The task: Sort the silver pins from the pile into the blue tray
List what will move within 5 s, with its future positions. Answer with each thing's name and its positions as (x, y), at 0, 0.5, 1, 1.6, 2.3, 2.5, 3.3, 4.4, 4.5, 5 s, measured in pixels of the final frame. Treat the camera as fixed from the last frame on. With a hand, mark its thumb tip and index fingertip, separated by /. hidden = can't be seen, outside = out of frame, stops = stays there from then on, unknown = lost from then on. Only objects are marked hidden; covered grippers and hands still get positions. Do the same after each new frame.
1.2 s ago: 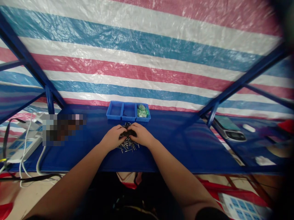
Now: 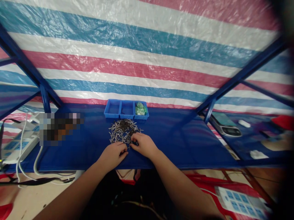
silver pin: hidden hidden hidden hidden (111, 130) (111, 119) (114, 106) stops
left hand: (126, 152)/(125, 153) (122, 146)/(124, 145) (115, 142)/(117, 139) (115, 140)/(117, 135) (113, 132)/(113, 128) (112, 118)/(111, 117) (126, 123)/(128, 122) (120, 113)/(119, 119) (121, 114)/(119, 120) (125, 118)/(124, 122)
right hand: (132, 144)/(132, 141) (130, 131)/(130, 130) (125, 145)/(125, 143) (130, 132)/(128, 130) (126, 123)/(130, 125) (128, 123)/(131, 124) (130, 121)/(131, 121) (129, 137)/(129, 136) (128, 137)/(128, 135) (128, 131)/(127, 131)

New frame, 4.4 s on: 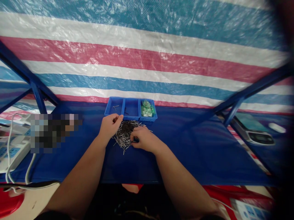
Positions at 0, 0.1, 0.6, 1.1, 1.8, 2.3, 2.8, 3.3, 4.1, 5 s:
silver pin: hidden hidden hidden (131, 125) (119, 108) hidden hidden hidden hidden hidden
left hand: (123, 116)/(121, 122) (123, 116)/(121, 123) (128, 121)/(127, 127) (129, 126)/(130, 126) (118, 113)/(118, 116) (121, 115)/(119, 122) (125, 118)/(121, 125) (132, 128)/(133, 127) (128, 122)/(129, 122) (131, 126)/(132, 126)
right hand: (133, 144)/(133, 142) (132, 143)/(132, 141) (131, 137)/(131, 137) (134, 126)/(134, 127) (130, 138)/(131, 137) (131, 143)/(129, 143) (132, 142)/(131, 143) (134, 131)/(134, 132) (136, 124)/(136, 124) (134, 125)/(134, 125)

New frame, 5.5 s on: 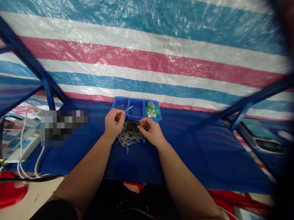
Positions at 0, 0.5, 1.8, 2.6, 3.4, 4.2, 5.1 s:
left hand: (124, 113)/(124, 115) (122, 111)/(123, 116) (129, 116)/(129, 120) (131, 117)/(129, 123) (132, 119)/(130, 124) (132, 120)/(133, 120) (134, 125)/(136, 125)
right hand: (138, 127)/(140, 123) (135, 140)/(135, 138) (135, 140)/(135, 138) (136, 140)/(133, 137) (137, 135)/(135, 134) (140, 124)/(141, 121) (140, 124)/(138, 123)

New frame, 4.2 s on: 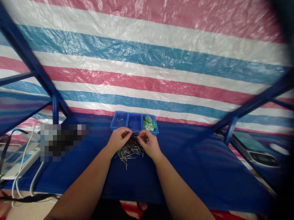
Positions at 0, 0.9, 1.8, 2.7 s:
left hand: (130, 133)/(132, 133) (133, 139)/(135, 138) (131, 137)/(133, 136) (120, 125)/(116, 129)
right hand: (138, 137)/(139, 135) (138, 138)/(136, 137) (136, 138)/(136, 137) (134, 156)/(134, 155)

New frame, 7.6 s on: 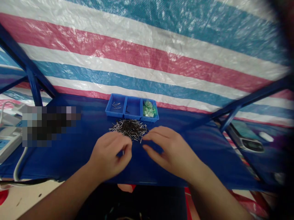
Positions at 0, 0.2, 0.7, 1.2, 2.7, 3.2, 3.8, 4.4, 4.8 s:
silver pin: hidden hidden hidden hidden hidden (132, 126) (126, 109) hidden hidden
left hand: (119, 154)/(123, 153) (128, 124)/(130, 124) (129, 124)/(130, 124) (128, 124)/(130, 124) (125, 123)/(128, 122) (129, 120)/(131, 121) (123, 111)/(121, 110) (130, 122)/(131, 122) (120, 110)/(116, 113)

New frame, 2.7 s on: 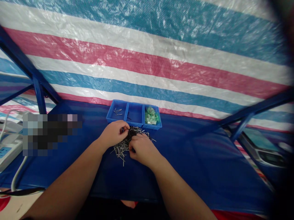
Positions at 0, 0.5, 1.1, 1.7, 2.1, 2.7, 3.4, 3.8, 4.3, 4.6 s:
silver pin: hidden (133, 134) (127, 117) hidden hidden hidden hidden hidden hidden hidden
silver pin: hidden hidden hidden hidden hidden hidden (129, 134) (132, 131) (117, 113) hidden
left hand: (126, 131)/(129, 130) (130, 129)/(132, 130) (123, 119)/(122, 118) (131, 130)/(132, 131) (121, 118)/(117, 120) (122, 120)/(118, 123) (129, 130)/(130, 130) (129, 131)/(131, 132) (118, 117)/(118, 113) (131, 132)/(132, 132)
right hand: (131, 150)/(131, 151) (137, 137)/(136, 138) (139, 129)/(138, 130) (136, 132)/(134, 131) (127, 150)/(128, 145) (128, 149)/(128, 149) (132, 137)/(131, 138) (133, 134)/(132, 134) (134, 132)/(133, 132) (136, 129)/(135, 130)

